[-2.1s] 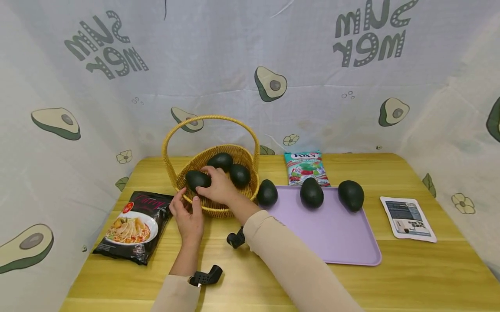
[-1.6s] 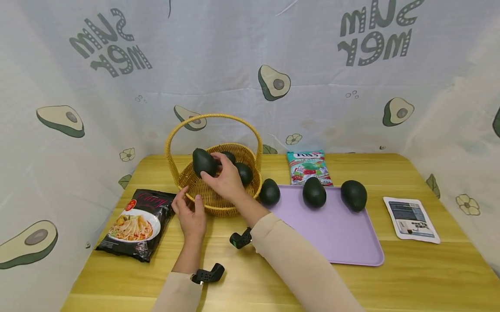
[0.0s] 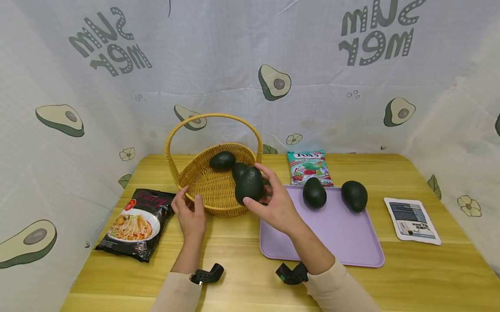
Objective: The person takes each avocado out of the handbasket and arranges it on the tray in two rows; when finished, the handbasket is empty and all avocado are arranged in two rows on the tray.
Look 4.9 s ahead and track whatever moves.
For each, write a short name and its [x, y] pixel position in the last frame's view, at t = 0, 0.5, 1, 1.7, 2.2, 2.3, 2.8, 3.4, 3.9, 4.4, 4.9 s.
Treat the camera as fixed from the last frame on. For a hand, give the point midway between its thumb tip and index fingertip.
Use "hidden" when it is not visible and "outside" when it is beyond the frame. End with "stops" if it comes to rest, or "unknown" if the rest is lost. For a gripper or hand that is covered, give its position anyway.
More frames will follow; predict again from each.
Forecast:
dark green avocado: [249, 185] [265, 196] [270, 212] [271, 229] [271, 232] stops
right hand: [258, 183] [273, 193] [278, 208] [277, 224] [276, 227] [276, 227] [277, 230] [279, 229] [279, 231] [281, 228] [284, 219]

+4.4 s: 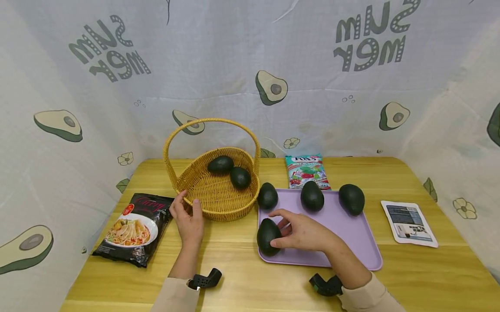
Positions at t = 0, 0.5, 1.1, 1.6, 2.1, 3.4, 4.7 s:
dark green avocado: [240, 178] [240, 178] [240, 178] [240, 178] [233, 175] [226, 185] [243, 185]
right hand: [279, 231] [282, 222] [259, 194] [235, 176] [230, 174] [233, 184] [251, 183]

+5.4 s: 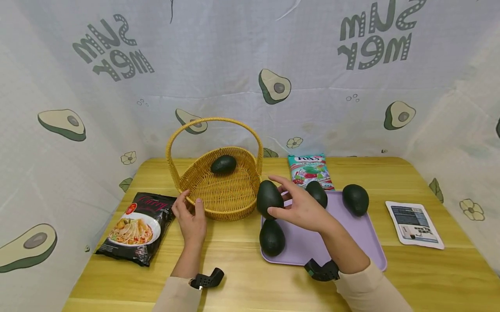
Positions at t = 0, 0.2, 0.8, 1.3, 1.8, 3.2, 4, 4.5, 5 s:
dark green avocado: [270, 199] [274, 202] [295, 211] [312, 223] [321, 239] [329, 243] [323, 244] [320, 247] [320, 247]
right hand: [277, 194] [282, 197] [304, 205] [319, 218] [328, 233] [336, 236] [330, 239] [328, 220] [298, 199]

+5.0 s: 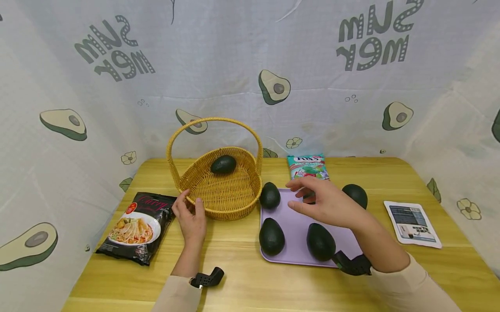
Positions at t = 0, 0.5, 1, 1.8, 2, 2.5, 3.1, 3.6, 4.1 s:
dark green avocado: [223, 165] [223, 165] [223, 165] [220, 165] [219, 165] [218, 166] [218, 173] [220, 175] [221, 169]
right hand: [297, 198] [260, 182] [235, 166] [229, 163] [227, 163] [223, 169] [229, 171] [229, 174] [230, 169]

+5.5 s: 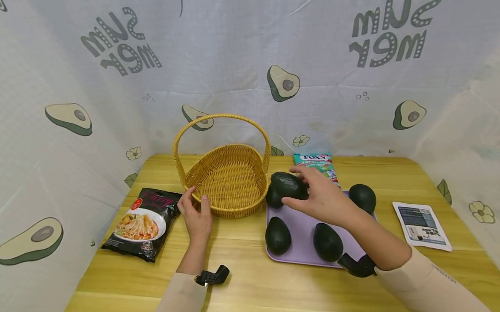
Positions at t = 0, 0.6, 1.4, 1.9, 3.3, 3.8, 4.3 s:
dark green avocado: [287, 187] [331, 197] [363, 222] [372, 239] [375, 248] stops
right hand: [295, 187] [337, 196] [368, 214] [377, 229] [382, 234] stops

